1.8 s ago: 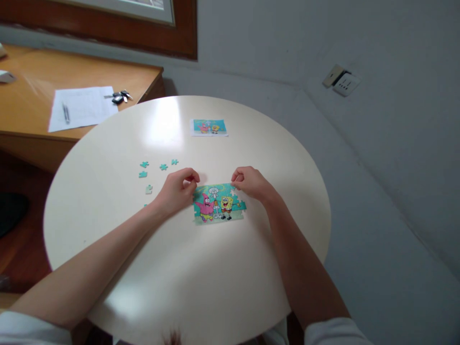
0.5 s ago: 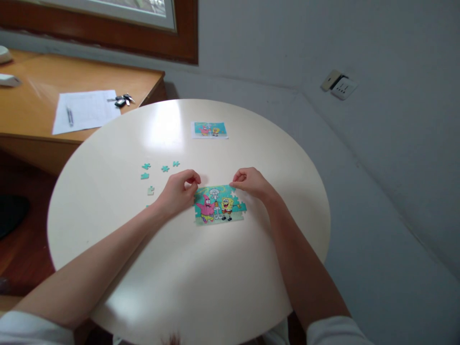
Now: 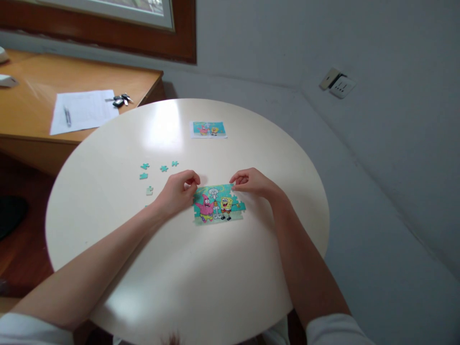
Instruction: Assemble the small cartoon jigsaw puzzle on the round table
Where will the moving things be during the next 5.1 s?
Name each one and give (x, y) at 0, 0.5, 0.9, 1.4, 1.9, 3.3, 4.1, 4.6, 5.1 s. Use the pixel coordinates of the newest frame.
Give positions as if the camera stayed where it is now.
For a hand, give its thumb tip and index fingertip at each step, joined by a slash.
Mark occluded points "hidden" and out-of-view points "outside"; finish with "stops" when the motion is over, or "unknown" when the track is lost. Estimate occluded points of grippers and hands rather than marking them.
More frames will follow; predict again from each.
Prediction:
teal jigsaw piece: (144, 166) (144, 166) (144, 166) (144, 166) (144, 166) (154, 166) (169, 170) (170, 174) (171, 175)
left hand: (193, 186)/(198, 187) (195, 189)/(200, 191) (195, 189)/(200, 190) (189, 180)/(193, 181) (127, 149)/(132, 147) (157, 169)/(159, 165) (171, 171)/(174, 169) (166, 175)/(174, 175) (152, 165)/(158, 164)
right hand: (232, 190)/(231, 186) (232, 189)/(230, 187) (232, 192)/(228, 186) (233, 178)/(234, 177) (255, 159)/(258, 161) (250, 160)/(250, 158) stops

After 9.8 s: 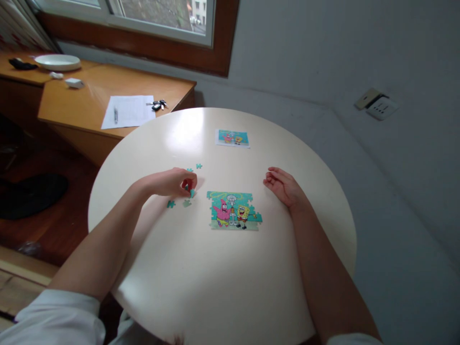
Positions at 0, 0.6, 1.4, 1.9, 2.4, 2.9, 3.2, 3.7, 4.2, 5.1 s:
teal jigsaw edge piece: (192, 194) (192, 194) (196, 189) (195, 189) (197, 190) (198, 191) (197, 192) (199, 192) (198, 191) (195, 183)
left hand: (186, 195)/(187, 192) (187, 194)/(188, 192) (191, 190)/(197, 188) (192, 190)/(195, 189) (195, 191)/(192, 189) (194, 193)/(194, 193) (193, 192)/(192, 191) (194, 194)/(200, 191) (194, 194)/(196, 194) (193, 181)/(194, 183)

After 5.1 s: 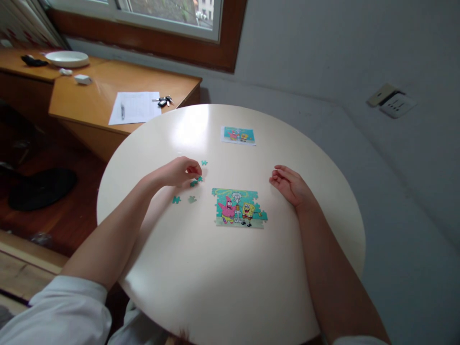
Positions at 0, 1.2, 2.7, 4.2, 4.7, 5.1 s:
teal jigsaw edge piece: (200, 179) (209, 181) hidden (209, 180) stops
pale green jigsaw corner piece: (192, 198) (192, 198) hidden (265, 223) stops
left hand: (198, 178)/(199, 179) (202, 182)/(201, 184) (233, 190)/(224, 187) (231, 197)/(230, 198) stops
right hand: (277, 171)/(278, 168) (276, 171)/(277, 168) (249, 192)/(249, 193) (264, 222)/(274, 232) (263, 225)/(275, 234) (259, 228)/(271, 234)

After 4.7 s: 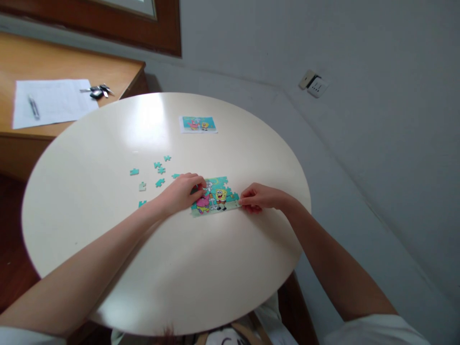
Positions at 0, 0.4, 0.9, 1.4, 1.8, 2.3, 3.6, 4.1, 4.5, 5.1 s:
partly assembled cartoon jigsaw puzzle: (213, 196) (213, 196) (213, 196) (214, 181) (216, 171) stops
pale green jigsaw corner piece: (142, 186) (142, 186) (142, 186) (142, 186) (142, 186) (141, 184) (180, 179) (192, 183) stops
left hand: (204, 190)/(204, 192) (202, 191)/(203, 192) (196, 176)/(195, 179) (161, 148)/(160, 150) (145, 151)/(144, 153) (147, 186)/(142, 181) (181, 181)/(176, 180) (192, 181)/(193, 184) stops
right hand: (237, 206)/(248, 211) (234, 210)/(245, 212) (236, 180)/(241, 193) (203, 177)/(203, 164) (210, 165)/(209, 156) (215, 162)/(211, 156) (210, 165)/(208, 160) stops

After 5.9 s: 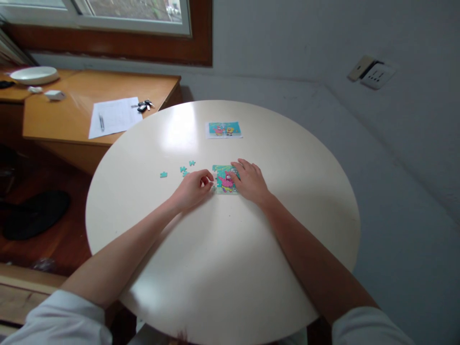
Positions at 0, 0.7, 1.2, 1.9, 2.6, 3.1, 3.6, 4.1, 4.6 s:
teal jigsaw piece: (169, 205) (169, 205) (169, 205) (169, 205) (169, 205) (169, 205) (172, 201) (175, 196) (199, 180)
left hand: (211, 183)/(211, 184) (153, 147)/(159, 145) (173, 161)/(176, 161) (162, 163)/(166, 162) (173, 187)/(169, 184) (175, 207)/(172, 197) (169, 205)/(168, 200) (169, 202)/(170, 198) (198, 183)/(198, 183)
right hand: (231, 171)/(231, 164) (232, 168)/(230, 158) (218, 185)/(217, 171) (219, 184)/(218, 171) (220, 184)/(218, 171) (220, 184)/(218, 172) (220, 184)/(218, 172) (221, 181)/(218, 169) (221, 179)/(218, 168)

